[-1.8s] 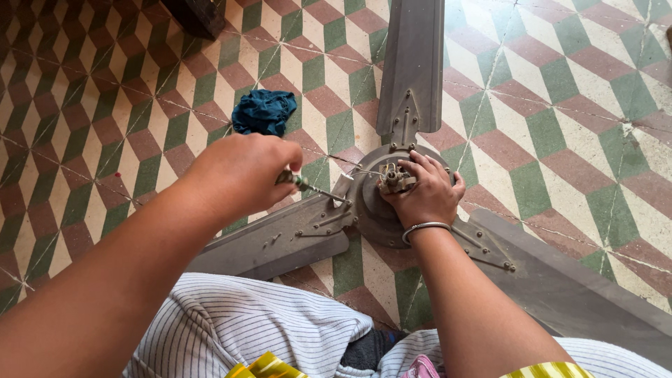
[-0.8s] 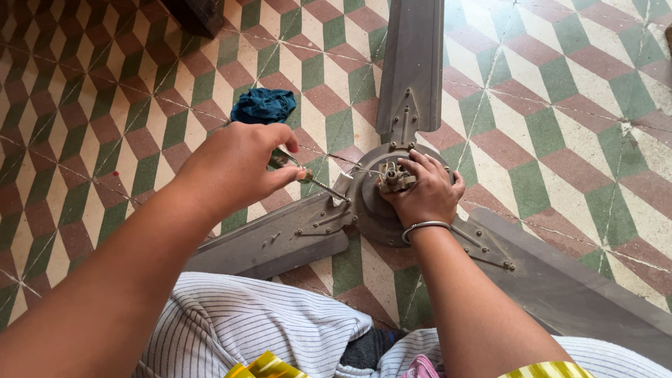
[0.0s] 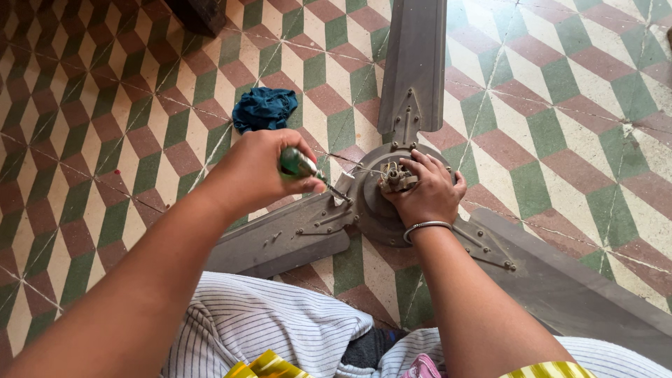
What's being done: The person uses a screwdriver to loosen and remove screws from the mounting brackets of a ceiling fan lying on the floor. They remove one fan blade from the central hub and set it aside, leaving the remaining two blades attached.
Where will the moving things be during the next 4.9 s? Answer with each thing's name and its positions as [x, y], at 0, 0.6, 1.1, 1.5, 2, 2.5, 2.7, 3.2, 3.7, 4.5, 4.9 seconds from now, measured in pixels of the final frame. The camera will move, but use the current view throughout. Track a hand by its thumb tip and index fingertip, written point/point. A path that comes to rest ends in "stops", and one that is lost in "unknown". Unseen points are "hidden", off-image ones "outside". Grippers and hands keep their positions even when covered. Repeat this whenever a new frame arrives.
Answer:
green-handled screwdriver: [315, 173] [311, 170] [311, 182] [307, 179] [304, 173] [295, 178] [316, 204] [323, 202] [255, 189] [300, 193] [324, 199]
small metal screw: [350, 201] [350, 202] [350, 203] [351, 203] [349, 201] [261, 188] stops
left hand: [327, 189]/[309, 167] [325, 181]/[314, 170] [328, 200]/[321, 184] [330, 185]/[305, 170] [323, 183]/[302, 172] [313, 175]/[301, 188] [349, 211]/[341, 203] [339, 203]/[337, 204] [283, 190]/[278, 185] [327, 196]/[319, 197] [355, 206]/[345, 200]
right hand: [381, 190]/[399, 163] [380, 189]/[400, 165] [379, 190]/[401, 164] [377, 188]/[412, 156] stops

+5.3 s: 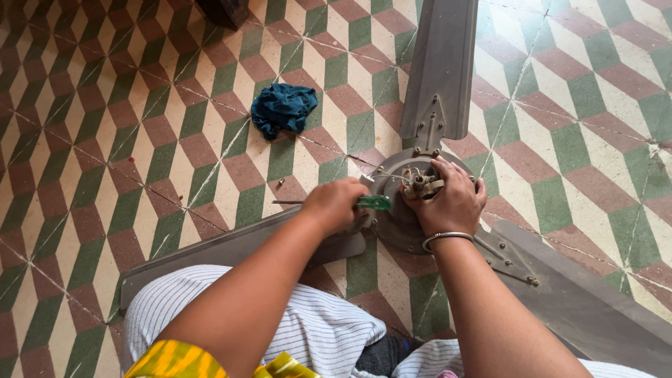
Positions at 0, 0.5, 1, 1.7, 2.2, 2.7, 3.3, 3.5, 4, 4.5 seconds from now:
green-handled screwdriver: [344, 202] [248, 181] [251, 177] [333, 173] [345, 186] [344, 212] [352, 214] [354, 212] [359, 212] [345, 222]
left hand: [359, 206]/[364, 198] [269, 185]/[264, 184] [270, 174]/[263, 178] [336, 164]/[330, 151] [352, 190]/[345, 175] [330, 229]/[343, 203] [323, 218]/[324, 206] [321, 216]/[320, 218] [326, 218]/[329, 219] [341, 231]/[307, 231]
right hand: [399, 189]/[434, 162] [399, 189]/[433, 162] [398, 188]/[433, 162] [402, 191]/[431, 165] [403, 193]/[431, 165] [401, 194]/[429, 167] [404, 194]/[428, 181] stops

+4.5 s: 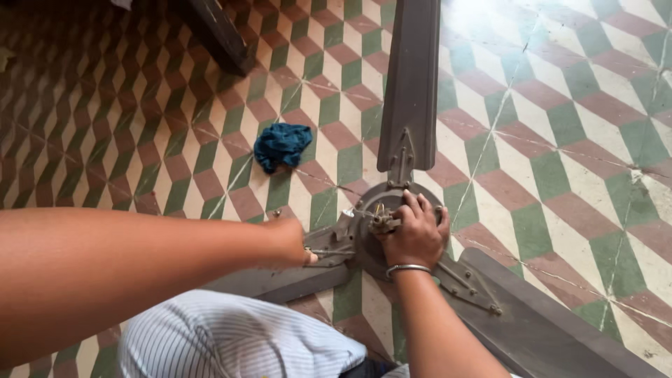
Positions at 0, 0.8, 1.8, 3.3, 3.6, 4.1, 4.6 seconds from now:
green-handled screwdriver: [313, 252] [311, 249] [301, 242] [317, 239] [311, 233] [309, 231] [314, 240]
left hand: [308, 261]/[276, 262] [283, 260]/[284, 260] [269, 247]/[279, 243] [310, 240]/[311, 205] [301, 230]/[315, 225] [312, 224]/[306, 186] [299, 225]/[310, 210]

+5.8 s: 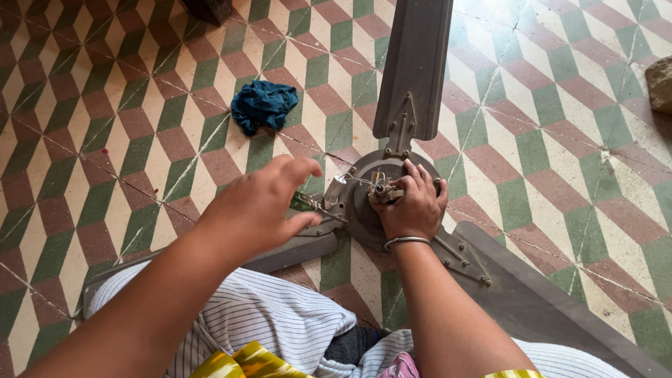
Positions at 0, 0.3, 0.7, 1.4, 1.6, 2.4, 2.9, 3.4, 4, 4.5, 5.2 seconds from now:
left hand: [317, 219]/[310, 170] [307, 212]/[302, 194] [297, 210]/[307, 192] [310, 199]/[292, 184] [315, 206]/[300, 170] [307, 215]/[314, 185] [309, 217]/[302, 178] [313, 210]/[295, 178] [302, 219]/[297, 180] [309, 201]/[284, 186] [312, 215]/[301, 171]

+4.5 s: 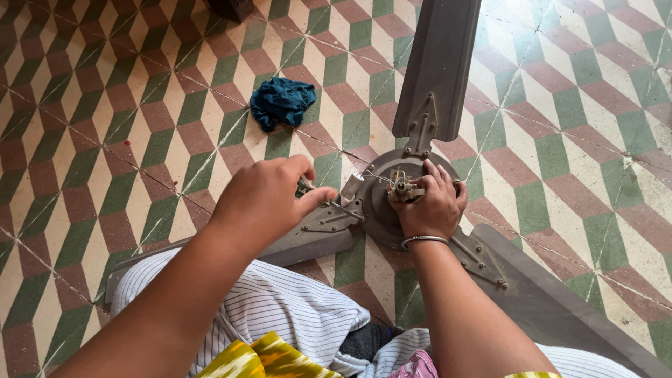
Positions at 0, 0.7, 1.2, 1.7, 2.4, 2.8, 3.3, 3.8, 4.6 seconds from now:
green-handled screwdriver: [323, 197] [322, 201] [321, 201] [321, 198] [313, 204] [300, 197] [340, 170] [323, 160] [301, 175]
left hand: [330, 196]/[305, 180] [334, 209]/[324, 166] [315, 211]/[314, 187] [321, 205]/[312, 174] [307, 214]/[306, 191] [284, 185]/[286, 179] [351, 221]/[333, 211] [324, 182]/[312, 189] [298, 178]/[292, 174]

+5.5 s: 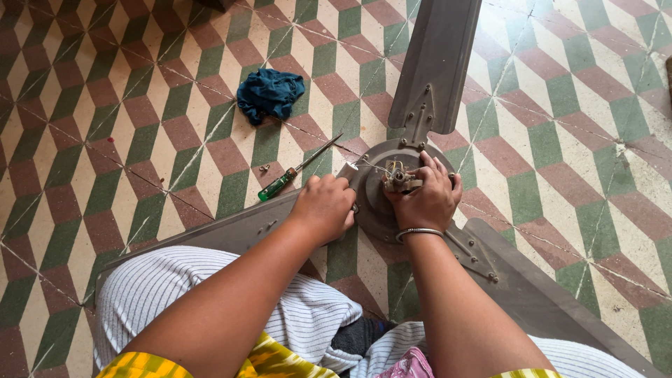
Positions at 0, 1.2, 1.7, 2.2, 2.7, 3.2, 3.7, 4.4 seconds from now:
grey fan blade: [233, 232] [233, 232] [233, 232] [233, 232] [235, 235] [216, 244] [208, 249] [191, 256]
left hand: [351, 216]/[345, 205] [349, 198]/[341, 197] [348, 183]/[350, 184] [354, 211]/[348, 203] [347, 206]/[346, 201] [350, 205]/[347, 199] [357, 196]/[352, 190] [357, 188]/[352, 182]
right hand: [385, 185]/[410, 177] [386, 185]/[411, 178] [387, 186]/[412, 177] [386, 183]/[412, 177] [387, 182]/[412, 176] [388, 180]/[427, 164] [402, 173]/[443, 162] [389, 175]/[439, 149]

